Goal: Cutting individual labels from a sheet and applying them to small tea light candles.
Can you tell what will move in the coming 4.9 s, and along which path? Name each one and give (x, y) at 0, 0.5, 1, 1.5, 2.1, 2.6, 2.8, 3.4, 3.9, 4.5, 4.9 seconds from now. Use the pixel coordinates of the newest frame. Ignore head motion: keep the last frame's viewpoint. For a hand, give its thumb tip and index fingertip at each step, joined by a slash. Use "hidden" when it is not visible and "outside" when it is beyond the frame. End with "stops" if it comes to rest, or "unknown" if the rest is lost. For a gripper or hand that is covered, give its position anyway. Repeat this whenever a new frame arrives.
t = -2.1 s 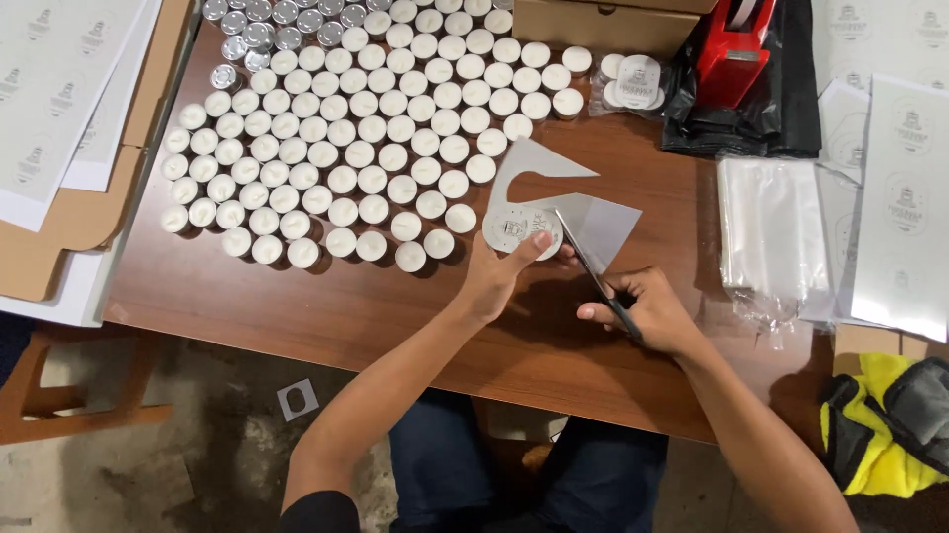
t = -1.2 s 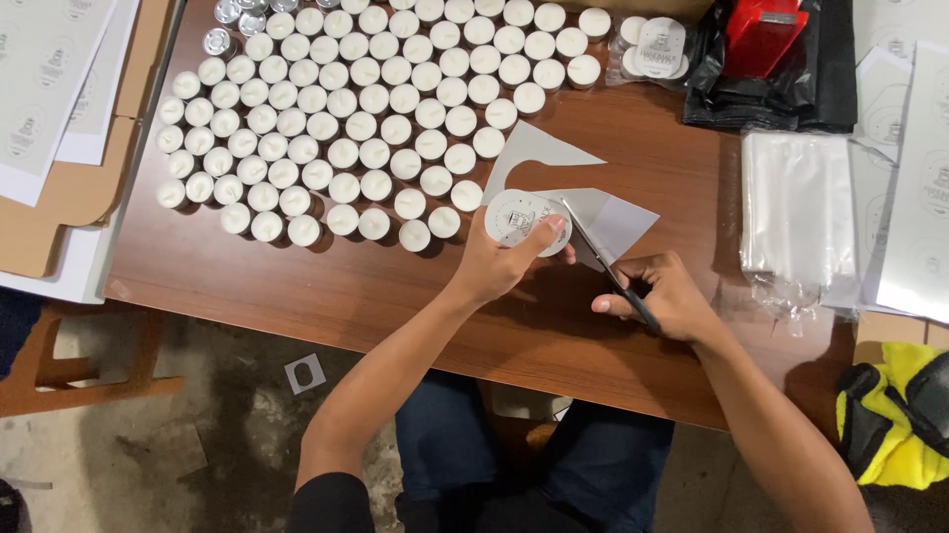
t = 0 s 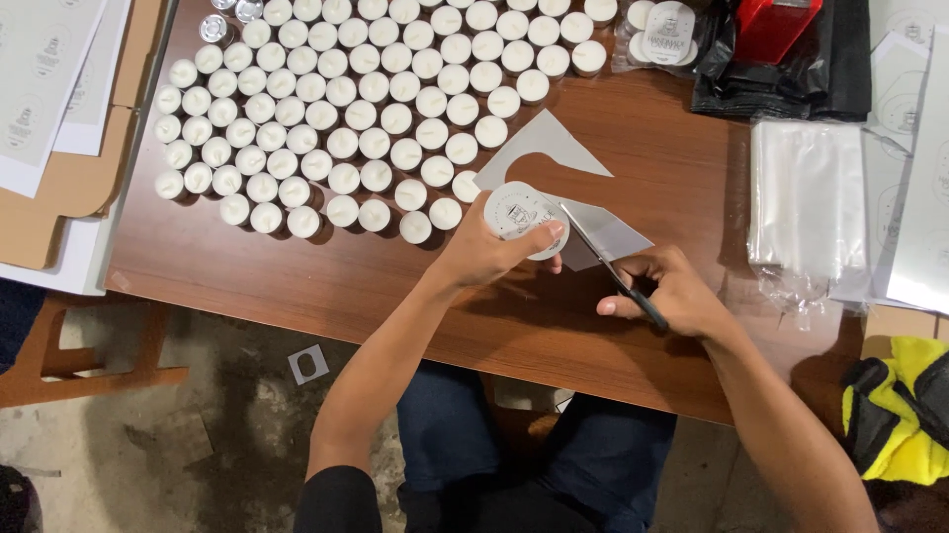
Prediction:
oval printed label: (525, 219) (524, 218) (522, 217) (518, 222) (528, 199) (529, 202) (529, 202) (535, 206) (541, 210) stops
label sheet offcut: (572, 190) (568, 189) (567, 190) (559, 192) (563, 170) (562, 174) (563, 175) (562, 180) (564, 183) (563, 185) (552, 169)
left hand: (565, 237)/(567, 231) (561, 230)/(565, 240) (559, 230)/(564, 240) (553, 239)/(554, 249) (569, 201)/(569, 225) (565, 204)/(567, 230) (566, 204)/(564, 232) (580, 211)/(568, 236) (585, 216)/(583, 234) (583, 224)/(584, 237) (583, 218)/(591, 227)

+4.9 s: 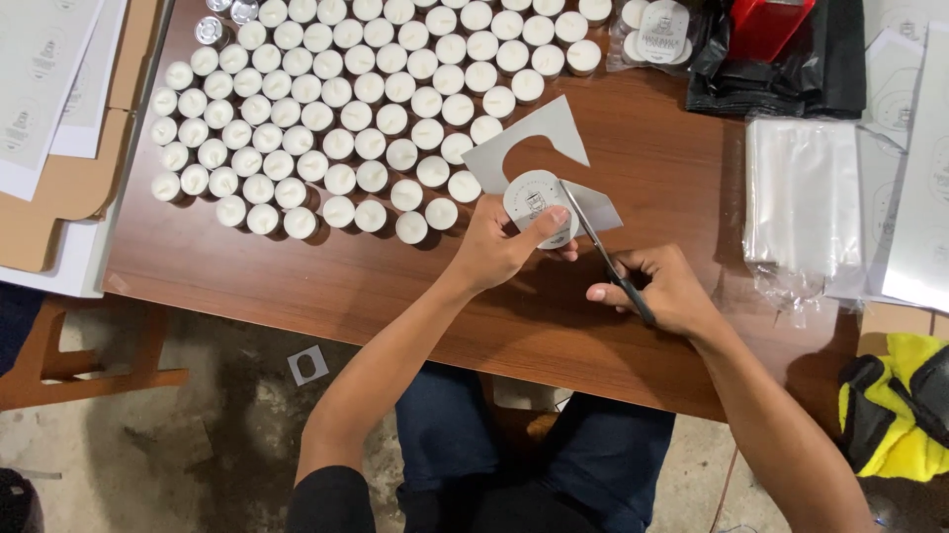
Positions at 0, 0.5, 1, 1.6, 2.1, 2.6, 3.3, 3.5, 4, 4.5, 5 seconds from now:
black-handled scissors: (608, 259) (609, 261) (607, 259) (682, 213) (681, 223) stops
oval printed label: (540, 209) (546, 215) (547, 216) (533, 209) (534, 204) (509, 182) (516, 182) (518, 188) (584, 221) (577, 226) (582, 203)
label sheet offcut: (546, 169) (553, 175) (550, 175) (548, 217) (548, 217) (548, 217) (581, 226) (626, 190) outside outside outside
left hand: (576, 218)/(585, 227) (579, 229)/(587, 236) (573, 222)/(583, 236) (559, 211)/(562, 237) (560, 200)/(556, 237) (529, 178)/(535, 214) (537, 183)/(537, 215) (540, 193)/(536, 221) (595, 236)/(571, 225) (571, 242)/(573, 205) (566, 223)/(572, 180)
right hand: (586, 295)/(623, 306) (585, 296)/(623, 306) (584, 293)/(623, 303) (660, 244)/(696, 255) (677, 251)/(702, 244) (559, 253)/(603, 203) (601, 263)/(616, 221) (623, 242)/(658, 196) outside (897, 216)/outside (766, 307)/(788, 290)

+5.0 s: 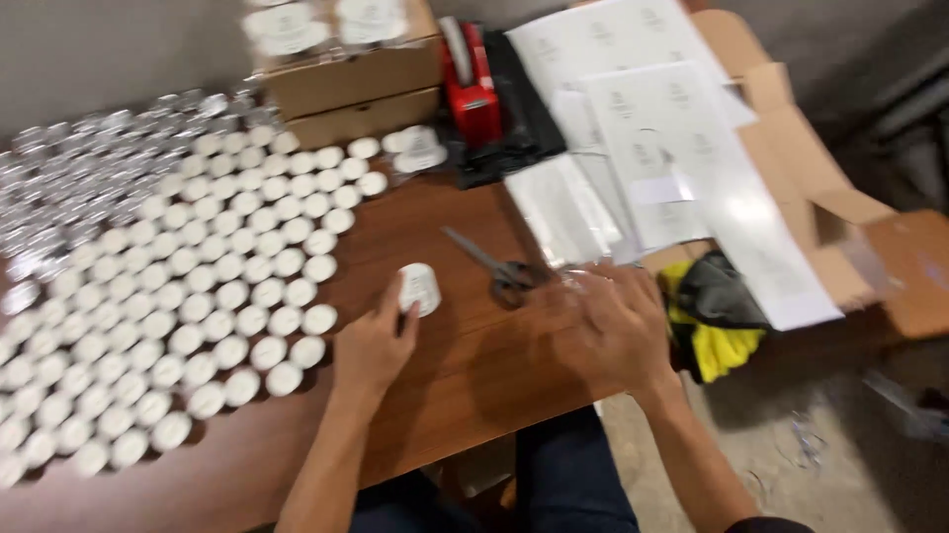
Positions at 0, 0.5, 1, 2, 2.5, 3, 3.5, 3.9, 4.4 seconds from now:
yellow and grey cloth: (712, 311) (706, 312) (593, 339) (501, 313) (496, 315) (497, 325) stops
white tea light candle: (319, 268) (319, 268) (319, 268) (396, 252) (410, 269) (427, 276) (422, 278) (425, 276) (429, 282)
left hand: (414, 310)/(401, 276) (405, 309)/(406, 290) (315, 289)/(294, 288) (404, 271)/(387, 241) (416, 282)/(405, 251) (429, 289)/(420, 259) (425, 290)/(416, 261) (427, 289)/(419, 258) (430, 293)/(424, 263)
right hand: (575, 300)/(578, 282) (696, 322)/(705, 311) (609, 308)/(597, 319) (445, 263)/(436, 247) (453, 262)/(441, 254) (455, 266)/(438, 263) (458, 267)/(446, 269) (452, 267)/(447, 273) (453, 280)/(433, 265)

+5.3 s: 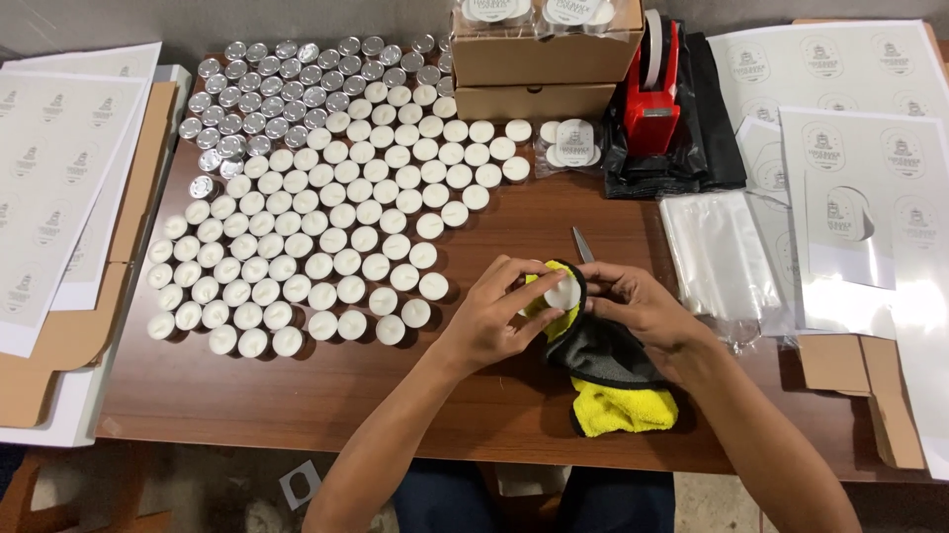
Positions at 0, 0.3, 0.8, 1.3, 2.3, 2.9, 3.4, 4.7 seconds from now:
yellow and grey cloth: (605, 358) (623, 339) (673, 341) (651, 359) (628, 367) (621, 377) (619, 373) (630, 345)
white tea light candle: (562, 292) (524, 260) stops
white tea light candle: (433, 286) (433, 286) (433, 286) (431, 287) (564, 303) (568, 313) (565, 314) (491, 264)
left hand: (560, 305)/(564, 273) (534, 276)/(525, 241) (527, 263)/(505, 223) (444, 296)/(432, 268) (569, 325)/(577, 290) (564, 327)/(574, 295) (560, 325)/(569, 299) (497, 279)/(486, 236)
right hand: (577, 301)/(566, 289) (674, 284)/(669, 268) (739, 280)/(735, 261) (659, 331)/(643, 296) (585, 304)/(568, 286) (582, 302)/(561, 300) (578, 299)/(561, 303) (648, 246)/(643, 251)

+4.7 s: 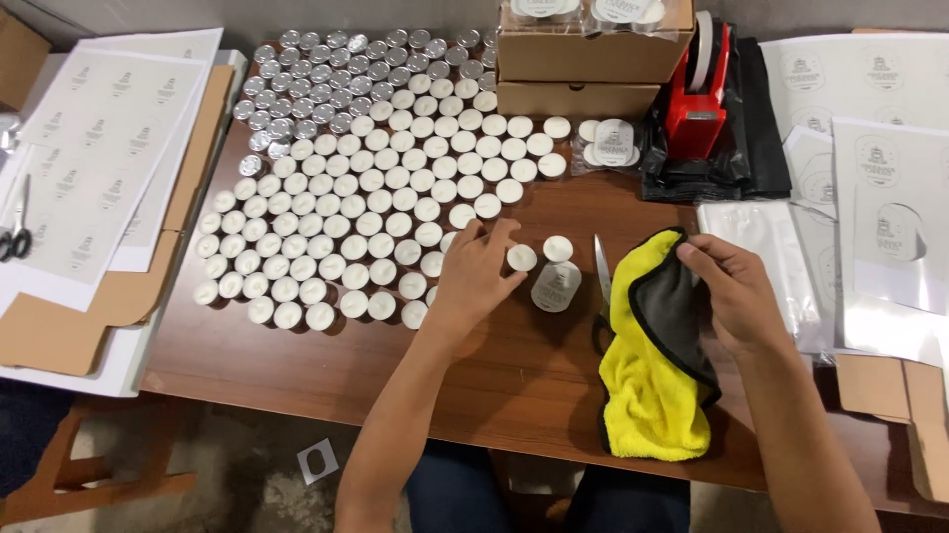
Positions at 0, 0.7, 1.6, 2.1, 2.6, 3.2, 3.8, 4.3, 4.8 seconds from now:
yellow and grey cloth: (655, 348) (669, 338) (659, 351) (663, 357) (646, 365) (654, 366) (658, 345) (657, 345) (665, 349)
white tea light candle: (520, 258) (579, 222) stops
white tea light candle: (449, 243) (449, 243) (454, 245) (561, 248) (607, 279) (607, 279) (494, 243) (488, 247) (590, 254)
left hand: (524, 274)/(517, 230) (582, 243)/(569, 194) (462, 260)/(444, 238) (565, 278)/(565, 237) (613, 297)/(628, 259) (609, 296)/(622, 261) (507, 262)/(496, 237) (498, 269)/(488, 244) (557, 271)/(587, 246)
right hand: (681, 249)/(676, 254) (740, 241)/(730, 231) (684, 274)/(676, 256) (646, 271)/(630, 262) (635, 274)/(607, 273) (635, 277)/(618, 284) (704, 249)/(700, 253) (698, 246)/(695, 252) (693, 248)/(691, 254)

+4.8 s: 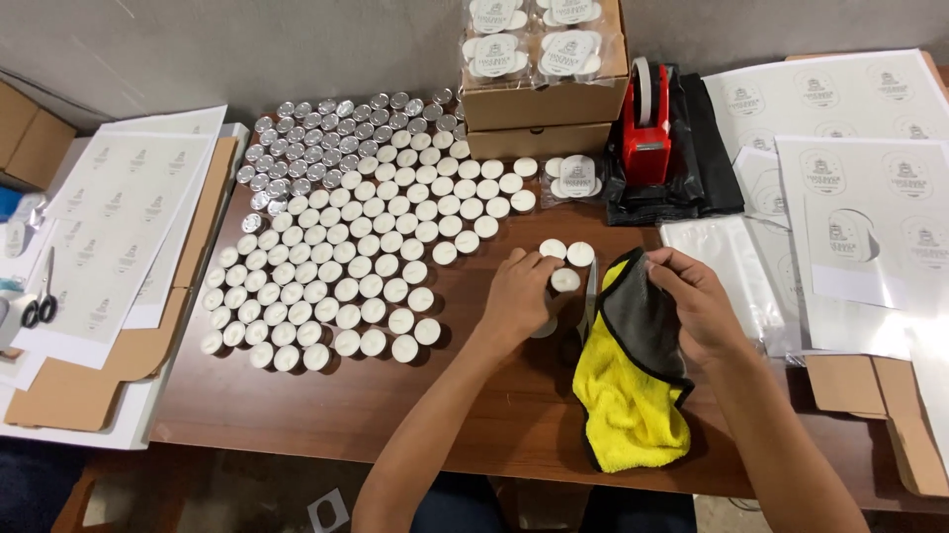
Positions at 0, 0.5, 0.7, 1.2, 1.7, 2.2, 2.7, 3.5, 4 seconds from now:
yellow and grey cloth: (633, 363) (643, 362) (650, 362) (645, 368) (625, 381) stops
white tea light candle: (522, 200) (522, 200) (529, 200) (593, 266) (576, 292) (577, 296) (575, 295) (573, 303) (563, 296)
left hand: (533, 297)/(559, 272) (516, 210)/(529, 189) (515, 205)/(533, 193) (589, 289)/(600, 245) (577, 308)/(577, 272) (572, 312)/(576, 279) (574, 310)/(574, 277) (569, 319)/(571, 287) (562, 315)/(557, 280)
right hand: (647, 266)/(646, 272) (647, 264)/(645, 267) (648, 264)/(646, 265) (635, 267)/(616, 260) (614, 299)/(595, 282) (604, 301)/(586, 294) (601, 292)/(575, 288) (593, 296)/(573, 297) (596, 295)/(594, 295)

